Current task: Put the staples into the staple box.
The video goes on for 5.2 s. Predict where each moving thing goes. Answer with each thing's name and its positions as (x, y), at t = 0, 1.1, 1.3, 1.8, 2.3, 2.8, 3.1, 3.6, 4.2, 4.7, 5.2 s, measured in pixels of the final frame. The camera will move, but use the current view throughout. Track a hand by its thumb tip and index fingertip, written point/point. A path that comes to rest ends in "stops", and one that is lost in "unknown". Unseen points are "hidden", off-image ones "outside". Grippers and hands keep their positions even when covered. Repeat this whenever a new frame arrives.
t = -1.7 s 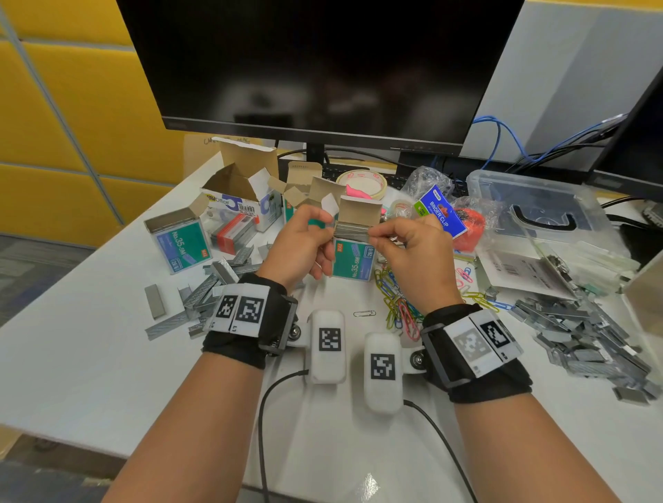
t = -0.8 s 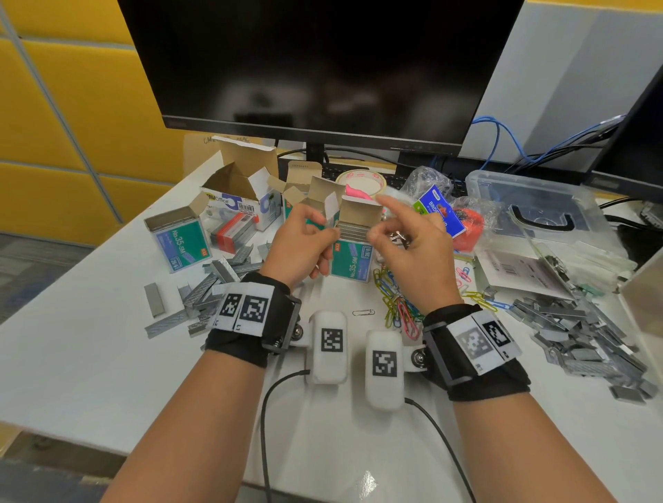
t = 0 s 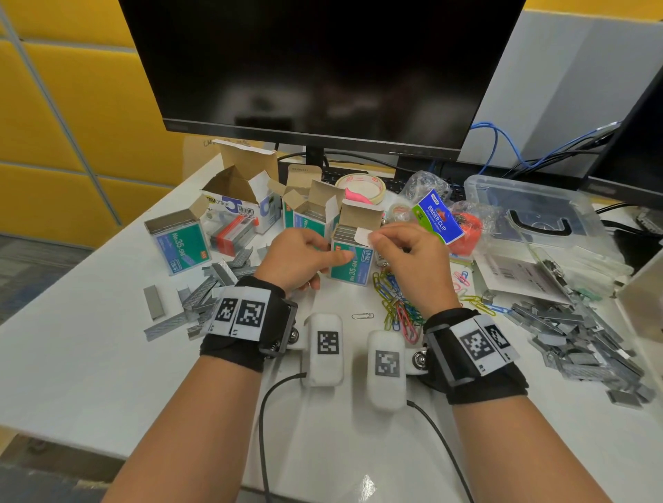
teal staple box: (351, 258) (354, 261) (354, 261) (358, 262) (358, 263) (363, 258) (383, 251) (381, 257) stops
teal staple box: (312, 218) (312, 218) (312, 218) (312, 218) (312, 218) (312, 229) (315, 231) (348, 251) (346, 256) (354, 259) (354, 261)
binder clip bag with blue label: (438, 217) (438, 217) (438, 217) (438, 217) (438, 217) (439, 216) (435, 194) stops
left hand: (353, 247)/(338, 251) (338, 236)/(338, 226) (340, 237)/(338, 223) (343, 221)/(341, 239) (343, 231)/(347, 222) (311, 219)/(293, 190) (316, 231)/(308, 201) (319, 247)/(340, 220) (314, 237)/(338, 232) (318, 238)/(341, 241) (292, 272)/(298, 259)
right hand: (375, 231)/(370, 232) (372, 226)/(376, 211) (364, 231)/(361, 223) (371, 230)/(369, 232) (367, 240)/(367, 241) (366, 246)/(372, 238) (389, 241)/(392, 231) (351, 255)/(346, 204) (382, 241)/(368, 210) (372, 234)/(366, 209) (376, 223)/(368, 222)

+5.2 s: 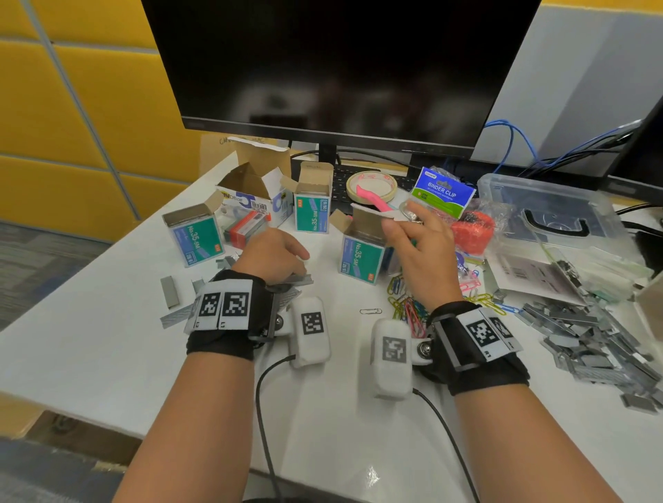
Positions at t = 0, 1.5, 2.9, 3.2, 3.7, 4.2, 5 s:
silver staple strip: (298, 280) (361, 222) (360, 225) (373, 224) (425, 231) (399, 217) (364, 233)
silver staple strip: hidden hidden (315, 248) (320, 228) (362, 216) (364, 219) (362, 230)
left hand: (302, 266)/(309, 254) (313, 276)/(306, 266) (307, 217)/(307, 229) (305, 204)/(308, 216) (339, 212)/(344, 205) (344, 215)/(346, 209) (346, 225)/(351, 213)
right hand: (386, 220)/(378, 219) (369, 217)/(368, 215) (372, 215)/(371, 216) (383, 219)/(380, 214) (436, 220)/(419, 206) (406, 205)/(398, 200) (377, 214)/(381, 215)

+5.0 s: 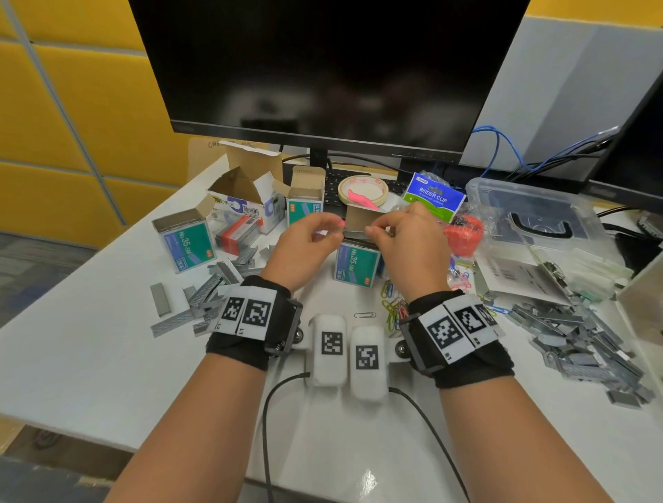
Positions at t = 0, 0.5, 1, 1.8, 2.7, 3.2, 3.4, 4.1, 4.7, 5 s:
silver staple strips, pair: hidden hidden hidden (307, 264) (310, 269) (316, 240) (322, 228) (342, 238) stops
left hand: (339, 229)/(344, 218) (337, 230)/(353, 229) (328, 230)/(340, 222) (297, 280)/(314, 255) (317, 281)/(320, 256) (317, 241)/(319, 233) (324, 226)/(326, 221) (354, 247)/(346, 214) (347, 242)/(340, 201) (345, 240)/(328, 193)
right hand: (370, 219)/(374, 219) (370, 223)/(373, 227) (362, 229)/(360, 229) (363, 227)/(361, 227) (408, 210)/(413, 189) (401, 207)/(400, 198) (394, 210)/(400, 195) (366, 220)/(383, 216) (365, 224)/(363, 216) (365, 227)/(361, 214)

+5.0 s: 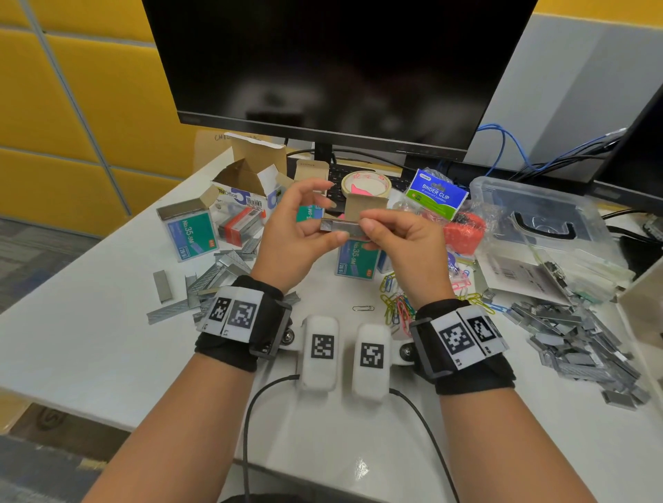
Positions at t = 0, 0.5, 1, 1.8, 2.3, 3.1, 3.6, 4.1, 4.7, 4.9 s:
silver staple strips, pair: (344, 226) (352, 224) (354, 223) (357, 227) (357, 228) (357, 228) (357, 227) (356, 228) hidden hidden
left hand: (345, 233)/(329, 186) (333, 216)/(338, 200) (333, 216)/(344, 205) (339, 228)/(341, 211) (355, 246)/(357, 214) (356, 240)/(355, 219) (354, 241)/(354, 221) (331, 233)/(323, 192) (281, 262)/(281, 241) (291, 258)/(281, 247)
right hand: (366, 221)/(362, 207) (367, 216)/(366, 206) (370, 219)/(369, 208) (374, 219)/(371, 217) (373, 221)/(369, 217) (380, 227)/(364, 219) (383, 231)/(366, 227) stops

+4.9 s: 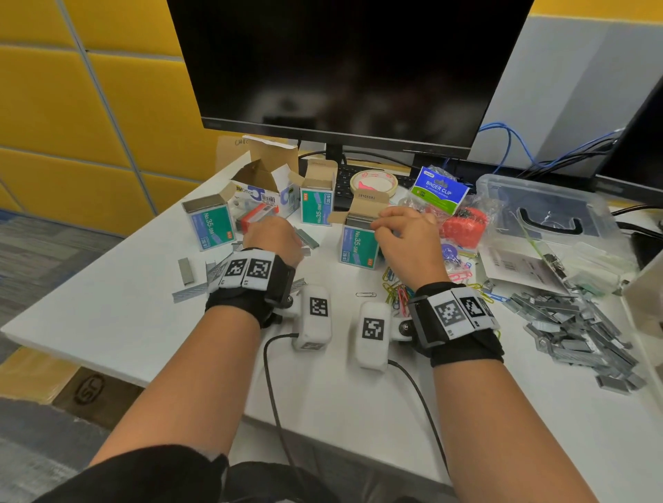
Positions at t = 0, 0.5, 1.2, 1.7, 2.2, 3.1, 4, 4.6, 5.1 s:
silver staple strip: hidden (332, 223) (355, 218) (366, 211) (366, 213) (363, 212) (359, 213) (361, 206) (360, 206)
silver staple strip: hidden hidden hidden (321, 245) (344, 212) (361, 219) (357, 216) (360, 210) (359, 209)
left hand: (301, 249)/(292, 240) (331, 223)/(333, 218) (313, 283)/(303, 268) (329, 225)/(324, 219) (333, 202)/(337, 207) (339, 204)/(347, 207) (342, 208)/(347, 203) (337, 204)/(345, 198) (338, 205)/(347, 196)
right hand: (382, 223)/(369, 222) (367, 218)/(362, 206) (372, 207)/(368, 202) (382, 203)/(379, 196) (386, 200)/(383, 193) (385, 202)/(379, 210) (373, 205)/(370, 196) (372, 214)/(379, 196) (378, 210)/(380, 192)

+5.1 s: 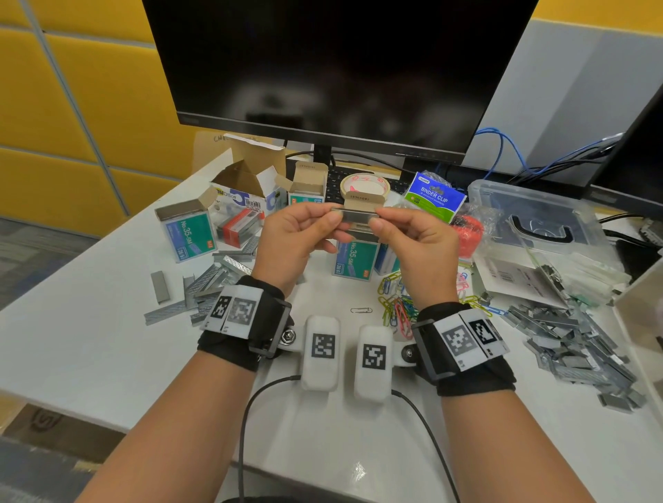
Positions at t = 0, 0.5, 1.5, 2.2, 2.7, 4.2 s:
left hand: (333, 215)/(343, 206) (327, 208)/(333, 196) (345, 232)/(352, 227) (350, 232)/(355, 227) (304, 209)/(314, 205) (307, 277)/(310, 232)
right hand: (376, 221)/(379, 202) (379, 220)/(376, 208) (380, 226)/(367, 222) (371, 231)/(359, 232) (372, 230)/(362, 224) (371, 231)/(361, 226)

